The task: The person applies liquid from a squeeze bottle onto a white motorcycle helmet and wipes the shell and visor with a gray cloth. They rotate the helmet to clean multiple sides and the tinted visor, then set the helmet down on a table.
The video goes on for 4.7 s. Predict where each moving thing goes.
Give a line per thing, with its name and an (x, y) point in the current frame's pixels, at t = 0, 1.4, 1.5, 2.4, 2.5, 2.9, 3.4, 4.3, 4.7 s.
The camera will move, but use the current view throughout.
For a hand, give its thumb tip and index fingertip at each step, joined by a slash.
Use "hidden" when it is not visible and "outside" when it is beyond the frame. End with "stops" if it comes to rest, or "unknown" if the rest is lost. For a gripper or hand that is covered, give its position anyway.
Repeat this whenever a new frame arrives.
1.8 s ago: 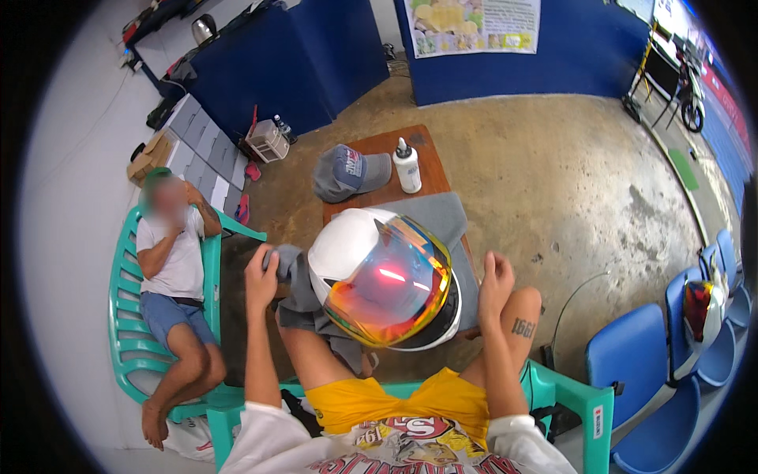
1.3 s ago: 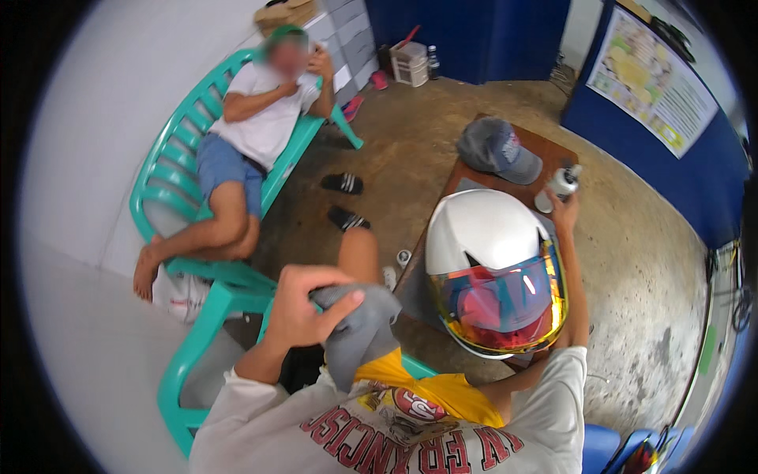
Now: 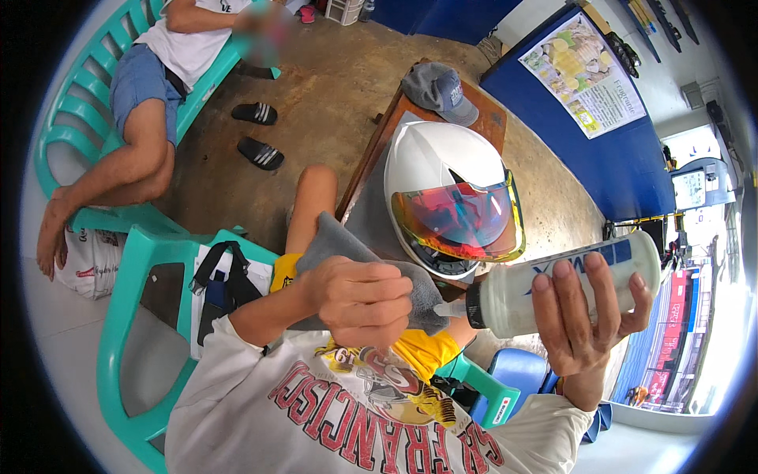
gray wiping cloth: (377, 273) (387, 267) (388, 268) (402, 272) (402, 272) (408, 284) (386, 234) (455, 303) (479, 335)
white squeeze bottle: (563, 288) (564, 278) (565, 278) (576, 287) (578, 287) (578, 248) (496, 138) (493, 132) (493, 132)
left hand: (399, 317)/(391, 313) (416, 308)/(405, 304) (416, 309)/(405, 305) (418, 317)/(411, 314) (415, 317)/(411, 314) (387, 305)/(383, 307) (370, 263)/(339, 252) (445, 323)/(457, 315) (465, 347)/(473, 343)
right hand: (536, 290)/(535, 287) (550, 286)/(541, 284) (552, 286)/(542, 283) (558, 285)/(551, 287) (556, 284)/(552, 286) (560, 256)/(583, 225) (485, 137)/(499, 133) (434, 343)/(458, 328) (461, 345)/(479, 324)

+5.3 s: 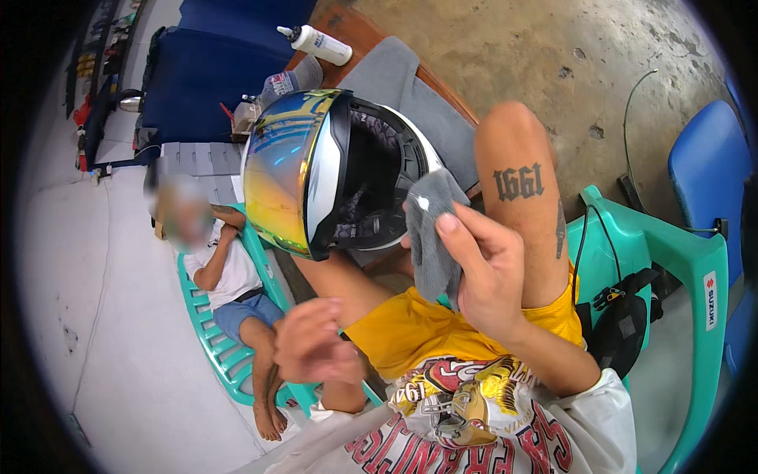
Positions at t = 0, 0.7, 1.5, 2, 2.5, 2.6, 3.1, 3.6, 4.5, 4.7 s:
gray wiping cloth: (434, 231) (361, 175) (348, 135) (357, 190) (343, 222) (350, 180) (335, 188) (430, 230) (433, 203) (427, 226)
left hand: (345, 341)/(327, 318) (212, 186)/(237, 154) (216, 183)/(243, 154) (214, 183)/(240, 160) (215, 184)/(243, 156) (217, 184)/(244, 157) (219, 187)/(246, 163) (220, 186)/(245, 161) (234, 181)/(251, 153) (237, 189)/(247, 163)
right hand: (440, 225)/(415, 210) (357, 207)/(343, 182) (330, 150)/(329, 130) (351, 225)/(340, 191) (334, 249)/(323, 220) (344, 227)/(330, 193) (341, 233)/(334, 206) (337, 257)/(334, 241) (332, 199)/(331, 167) (330, 234)/(336, 220)

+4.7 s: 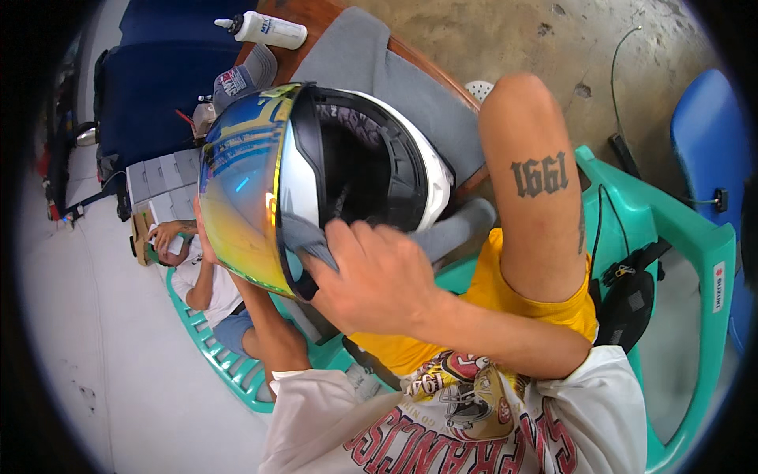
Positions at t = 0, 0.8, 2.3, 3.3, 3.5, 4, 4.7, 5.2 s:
white helmet with iridescent visor: (314, 184) (291, 172) (313, 174) (304, 177) (293, 177) (304, 176) (297, 174) (313, 173)
gray wiping cloth: (432, 239) (449, 190) (317, 189) (433, 191) (449, 167) (428, 210) (455, 176) (437, 229)
right hand: (320, 268)/(323, 250) (328, 255)/(335, 233) (311, 231)/(302, 185) (340, 267)/(344, 247) (338, 271)/(349, 251) (349, 281)/(351, 271) (352, 272)/(353, 254) (329, 282)/(346, 269)

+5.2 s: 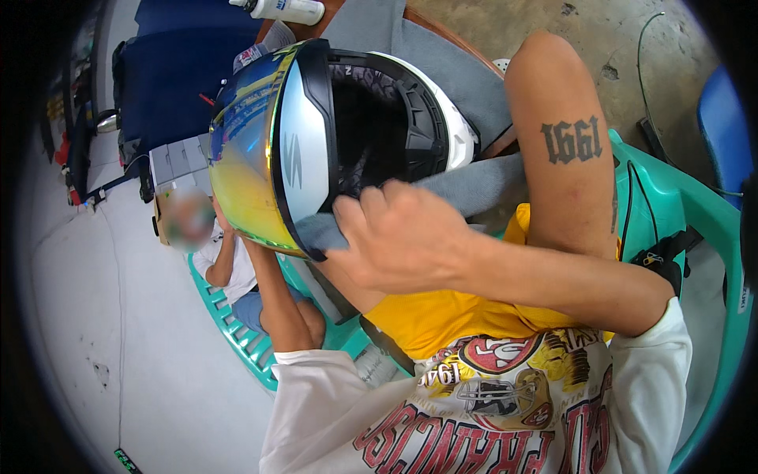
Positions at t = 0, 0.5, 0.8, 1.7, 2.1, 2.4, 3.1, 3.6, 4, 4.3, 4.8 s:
white helmet with iridescent visor: (332, 142) (324, 136) (332, 143) (336, 141) (336, 142) (338, 139) (357, 134) (369, 147) (368, 148) stops
gray wiping cloth: (456, 193) (466, 184) (339, 143) (468, 180) (429, 245) (509, 234) (498, 171) (507, 140) (487, 118) (459, 67) (455, 69)
left hand: (220, 189)/(223, 160) (220, 187)/(226, 150) (221, 185)/(227, 148) (226, 182)/(231, 153) (224, 178)/(228, 140) (215, 187)/(198, 175) (218, 177)/(231, 139) (226, 183)/(234, 143) (221, 185)/(232, 143) (226, 186)/(236, 148) (228, 183)/(238, 147)
right hand: (339, 247)/(357, 233) (339, 195)/(323, 162) (344, 183)/(318, 139) (349, 223)/(335, 198) (418, 274)/(385, 252) (507, 235)/(503, 191) (496, 190)/(474, 156) (517, 179)/(491, 144) (503, 146)/(465, 118) (479, 93)/(443, 71) (474, 98)/(440, 75)

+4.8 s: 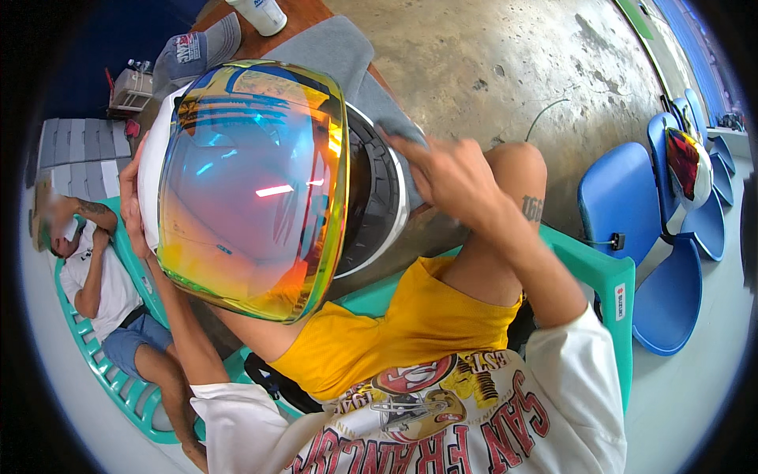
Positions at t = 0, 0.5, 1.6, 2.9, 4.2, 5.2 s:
white helmet with iridescent visor: (270, 190) (274, 174) (291, 163) (292, 164) (333, 162) (335, 167)
gray wiping cloth: (403, 136) (425, 208) (410, 238) (421, 237) (394, 271) (385, 270)
left hand: (133, 198)/(147, 152) (130, 185)/(147, 143) stops
right hand: (411, 166)/(388, 137) (413, 242)/(405, 199) (387, 264)/(399, 223) (406, 256)/(394, 215) (404, 270)/(380, 266) (398, 271)/(374, 265)

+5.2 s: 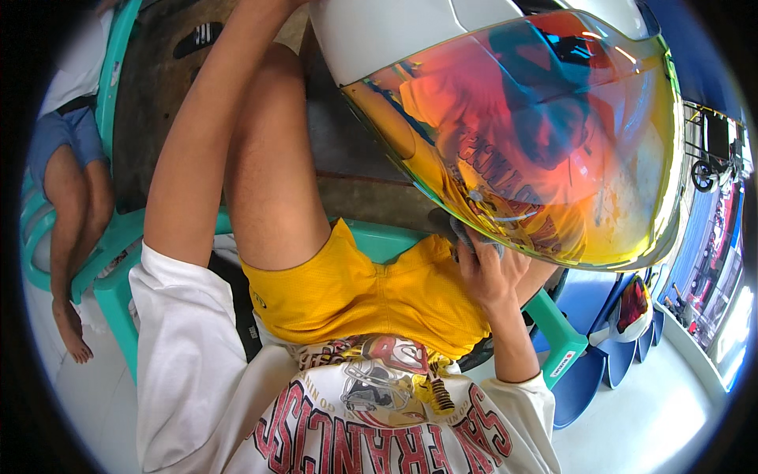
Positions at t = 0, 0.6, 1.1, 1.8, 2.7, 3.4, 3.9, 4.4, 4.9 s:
white helmet with iridescent visor: (503, 113) (501, 115) (503, 120) (503, 116) (489, 62) (512, 65) (486, 55) (488, 51) (565, 51)
gray wiping cloth: (464, 231) (438, 229) (436, 222) (437, 222) (551, 325) (546, 283) (510, 245) (520, 224) (521, 292)
left hand: outside outside outside outside outside outside outside outside (516, 336)/(548, 241)
right hand: (468, 238)/(467, 221) (456, 238)/(458, 222) (441, 227)/(441, 204) (440, 220)/(440, 201) (622, 263)/(580, 282) (622, 183)/(583, 185) (553, 204)/(531, 217) (548, 208)/(536, 212) (529, 303)/(554, 289)

